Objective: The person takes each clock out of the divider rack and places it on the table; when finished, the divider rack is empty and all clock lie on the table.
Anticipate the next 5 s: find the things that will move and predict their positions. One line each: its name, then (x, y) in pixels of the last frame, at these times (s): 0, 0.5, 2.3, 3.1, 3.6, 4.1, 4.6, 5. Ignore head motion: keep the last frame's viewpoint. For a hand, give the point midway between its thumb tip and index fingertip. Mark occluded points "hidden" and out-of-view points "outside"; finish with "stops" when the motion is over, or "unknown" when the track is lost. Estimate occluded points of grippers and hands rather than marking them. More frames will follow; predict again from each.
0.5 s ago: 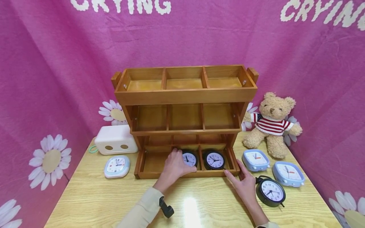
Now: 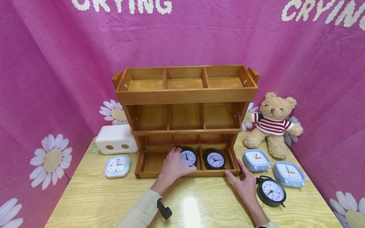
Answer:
small black round alarm clock: (188, 158) (183, 156) hidden (88, 171) stops

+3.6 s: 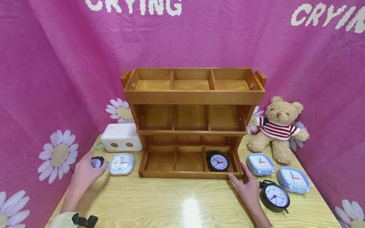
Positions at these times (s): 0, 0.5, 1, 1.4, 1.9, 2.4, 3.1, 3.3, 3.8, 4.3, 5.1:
small black round alarm clock: (218, 161) (218, 161) (218, 161) (218, 161) (218, 162) (219, 162) (219, 159) (218, 157) (211, 157) (188, 163) (135, 177)
left hand: (107, 155) (147, 154) (184, 157) (206, 157) (220, 159) (223, 164) (223, 158) (221, 156) (214, 156) (192, 161) (140, 173)

